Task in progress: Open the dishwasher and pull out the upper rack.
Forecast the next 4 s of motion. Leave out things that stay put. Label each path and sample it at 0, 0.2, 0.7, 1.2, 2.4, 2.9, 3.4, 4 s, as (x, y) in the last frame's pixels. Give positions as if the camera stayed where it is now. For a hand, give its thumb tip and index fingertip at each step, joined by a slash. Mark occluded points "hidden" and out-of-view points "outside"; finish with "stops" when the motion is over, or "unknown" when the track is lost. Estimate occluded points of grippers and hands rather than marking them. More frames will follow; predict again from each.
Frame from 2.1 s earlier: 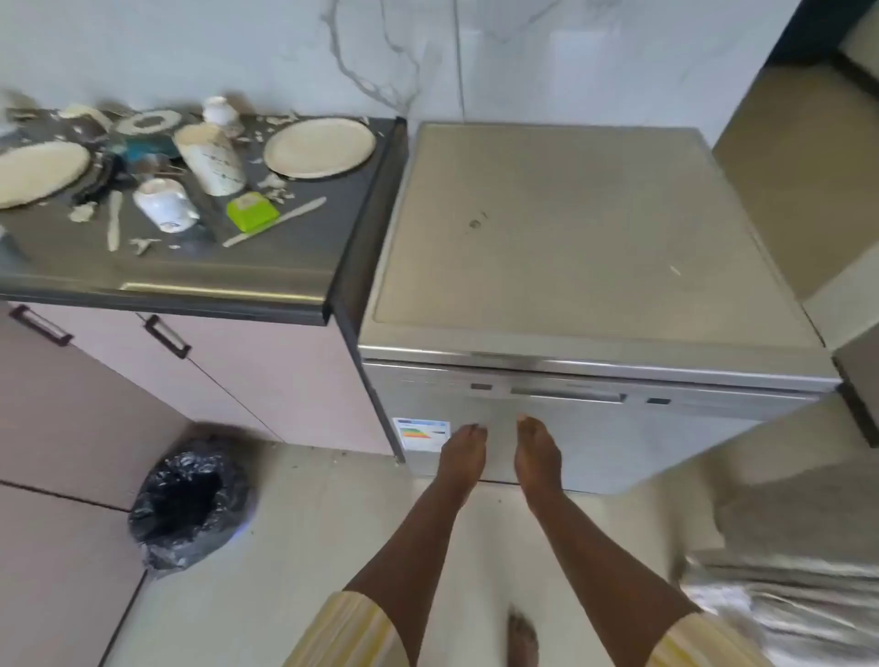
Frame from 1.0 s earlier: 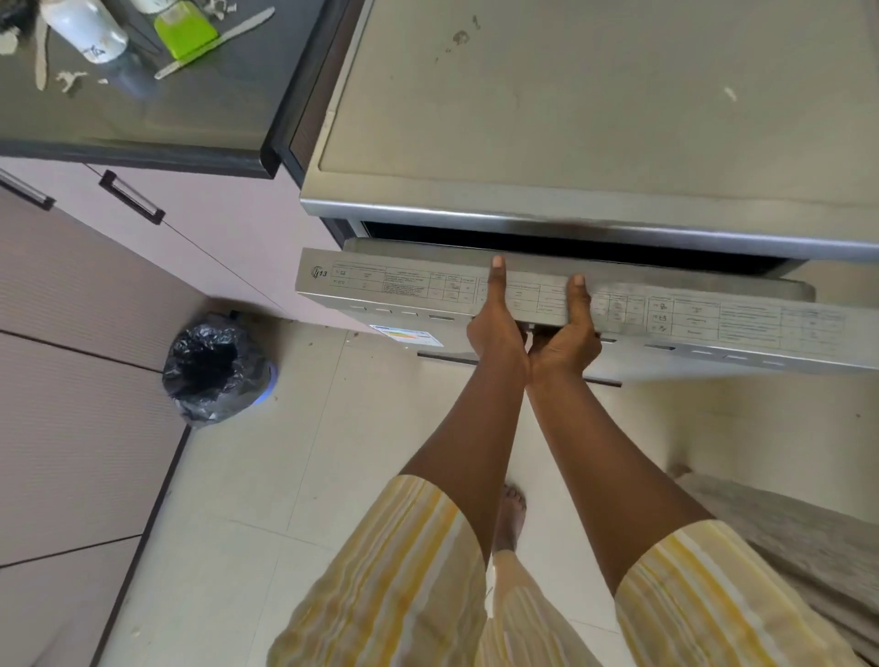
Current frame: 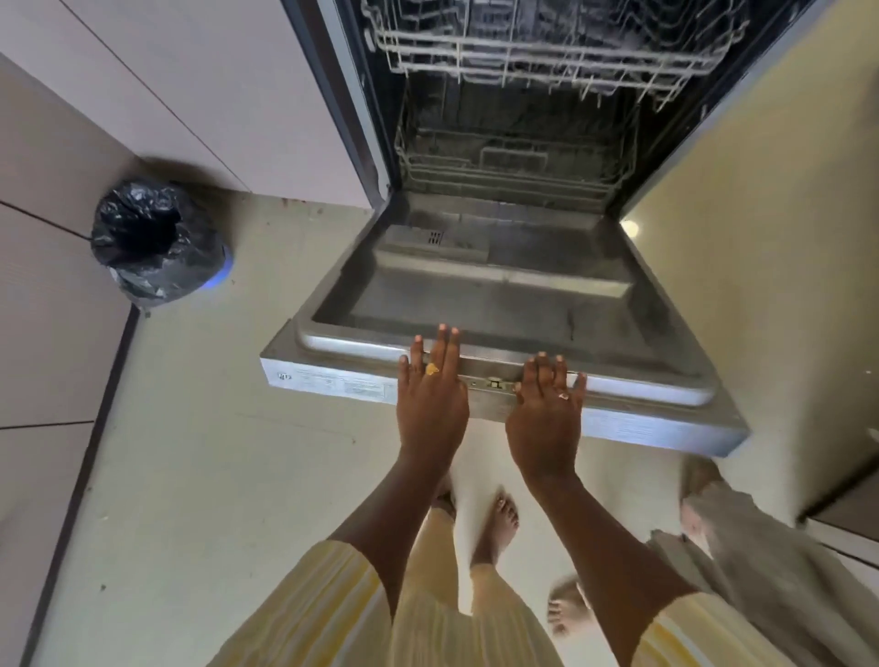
stainless steel dishwasher door: (501, 316) (492, 333) (487, 337) (487, 339) (492, 334) stops
upper wire dishwasher rack: (549, 41) (549, 41) hidden hidden (550, 9) (544, 43) (540, 99) (540, 109)
left hand: (455, 378)/(452, 334) (435, 430)/(442, 385) (427, 466)/(439, 434) (441, 449)/(447, 432) (516, 94)/(514, 30) (504, 162)/(503, 94) (517, 271)/(501, 199) (502, 316)/(490, 254)
right hand: (532, 403)/(533, 376) (508, 445)/(515, 432) (483, 485)/(494, 475) (479, 471)/(484, 443) (567, 89)/(588, 34) (566, 147)/(577, 101) (573, 240)/(574, 218) (568, 275)/(569, 260)

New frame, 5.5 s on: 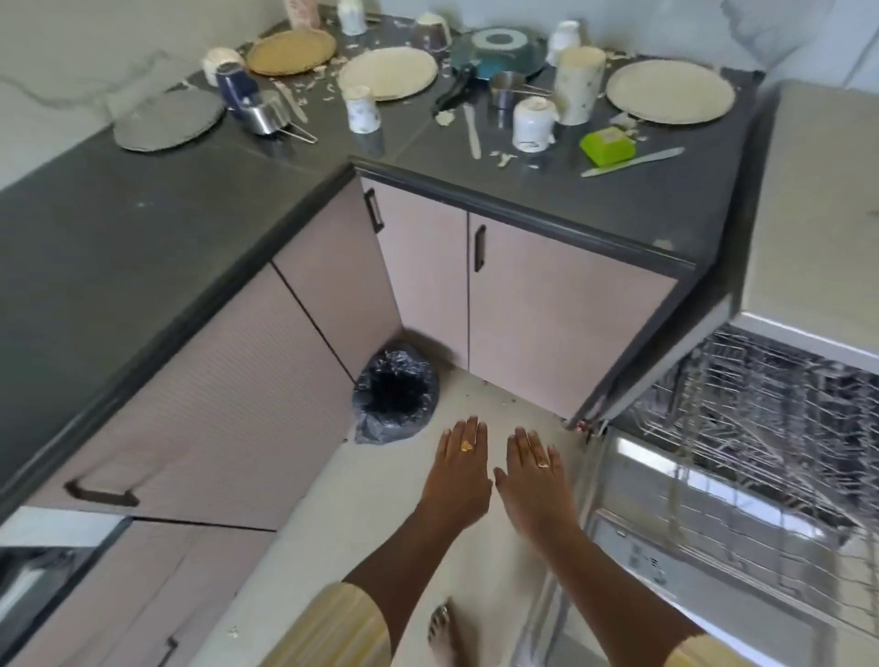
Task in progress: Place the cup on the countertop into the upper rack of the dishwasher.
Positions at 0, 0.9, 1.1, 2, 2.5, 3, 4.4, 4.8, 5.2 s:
tall cream dotted mug: (578, 85) (578, 85) (578, 85) (574, 63) outside outside outside outside (428, 70)
red floral mug: (302, 12) (302, 12) (302, 12) (302, 12) (302, 12) outside outside (381, 17) (384, 78)
left hand: (491, 489)/(473, 429) (439, 158)/(421, 107) (449, 120)/(439, 72) (494, 67)/(492, 31) (398, 21)/outside outside outside outside (384, 71)/(360, 13)
right hand: (491, 479)/(512, 436) (460, 206)/(483, 173) (478, 154)/(500, 121) (552, 61)/(600, 41) outside (394, 1)/outside outside (400, 3)/outside (408, 81)/(445, 33)

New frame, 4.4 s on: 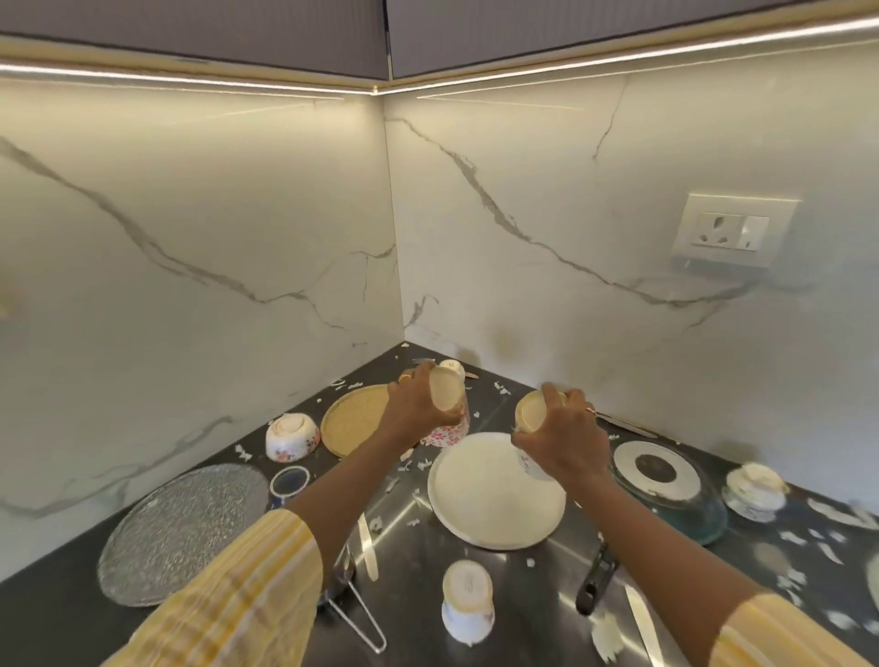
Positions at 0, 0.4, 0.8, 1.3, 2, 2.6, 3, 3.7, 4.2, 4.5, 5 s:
tall cream dotted mug: (536, 426) (587, 491) outside outside hidden hidden hidden hidden hidden hidden hidden
red floral mug: (445, 407) (513, 474) outside outside hidden hidden hidden hidden hidden hidden hidden
left hand: (464, 412)/(434, 364) (538, 499)/(495, 423) outside/(515, 580) outside unknown
right hand: (511, 433)/(544, 384) (560, 508)/(591, 436) outside/(682, 655) outside unknown

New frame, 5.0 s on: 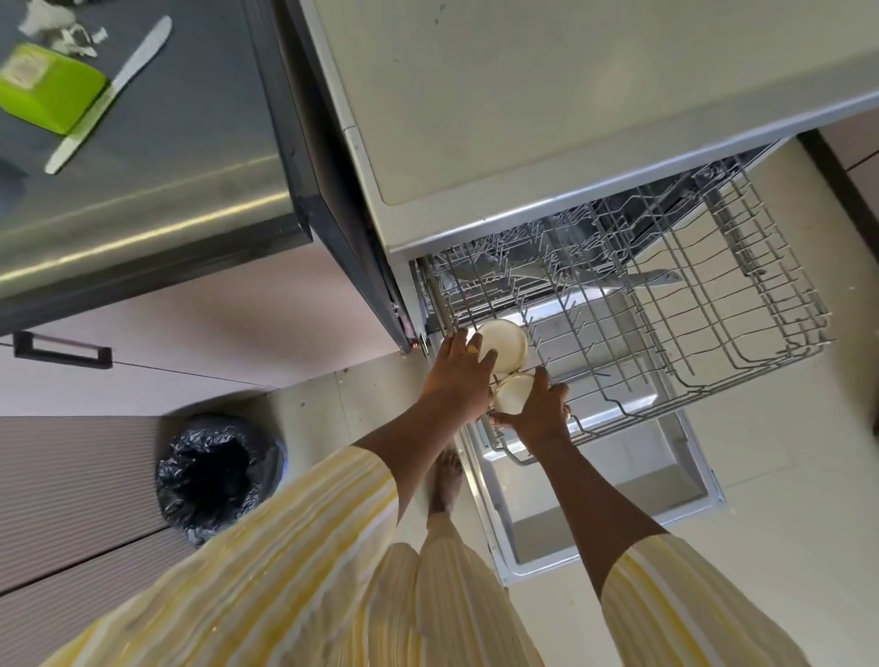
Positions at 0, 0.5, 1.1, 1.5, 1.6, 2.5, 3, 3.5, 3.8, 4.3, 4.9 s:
left hand: (491, 382)/(494, 338) (482, 368)/(474, 321) (243, 372)/(199, 334) outside outside outside outside outside outside outside outside
right hand: (489, 419)/(534, 374) (490, 390)/(510, 357) (255, 385)/(277, 365) outside outside outside outside outside outside outside outside

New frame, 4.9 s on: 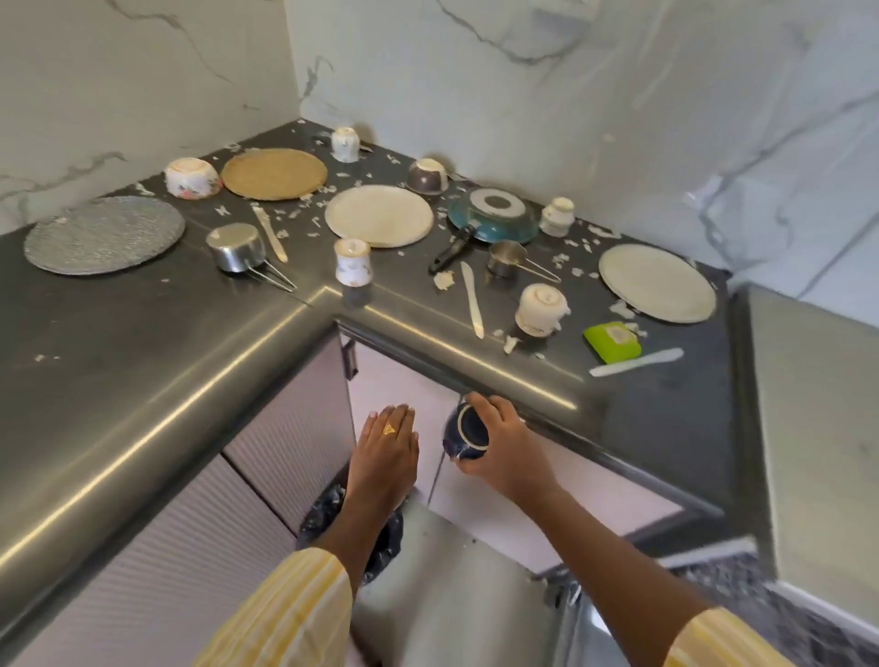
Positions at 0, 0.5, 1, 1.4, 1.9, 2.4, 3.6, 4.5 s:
dark blue mug: (467, 430) (652, 610) outside (750, 628) (712, 625) (710, 625) hidden hidden
left hand: (413, 443)/(408, 419) (596, 588)/(581, 557) outside/(731, 621) outside/(717, 619) outside/(709, 626) outside/(707, 627) (509, 409)/(487, 371) (367, 262)/(338, 242)
right hand: (454, 458)/(471, 395) (634, 633)/(676, 576) outside (737, 650)/(762, 605) (715, 649)/(710, 592) (727, 638)/(726, 597) (566, 430)/(560, 420) (513, 304)/(528, 277)

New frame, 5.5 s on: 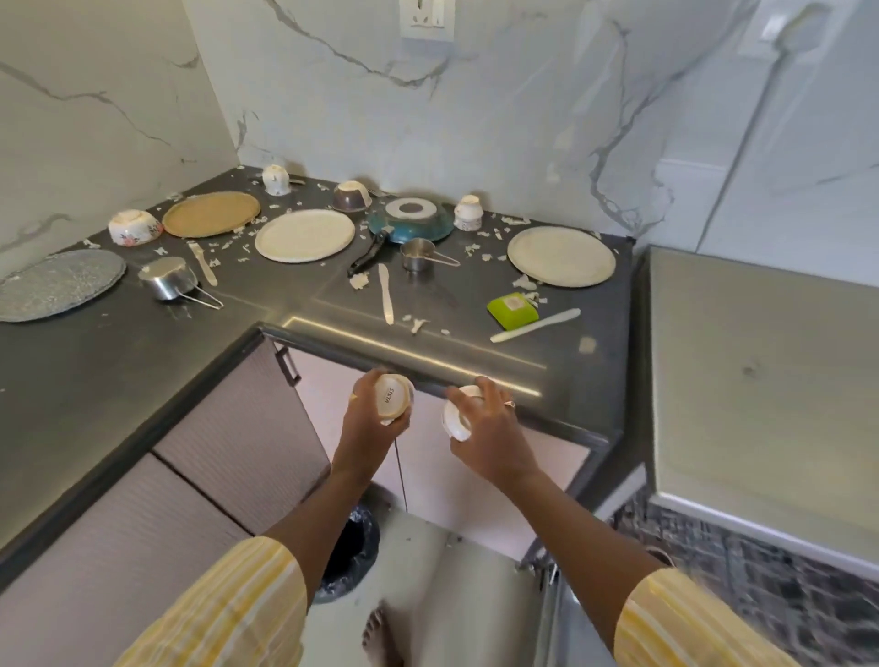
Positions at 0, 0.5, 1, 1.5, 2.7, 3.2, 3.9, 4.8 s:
small white cup with blue print: (393, 397) (614, 564) (784, 625) (767, 661) (749, 663) (744, 657) (761, 657) hidden
round white teacup with handle: (464, 413) (655, 596) outside outside outside outside outside hidden
left hand: (411, 413)/(383, 372) (604, 584)/(590, 524) (756, 649)/(763, 588) outside/(770, 642) outside/(743, 634) (707, 661)/(742, 625) (693, 624)/(716, 587) (377, 369)/(369, 345)
right hand: (458, 448)/(448, 397) (614, 618)/(646, 563) outside outside outside outside (712, 665)/(733, 649) (412, 398)/(420, 374)

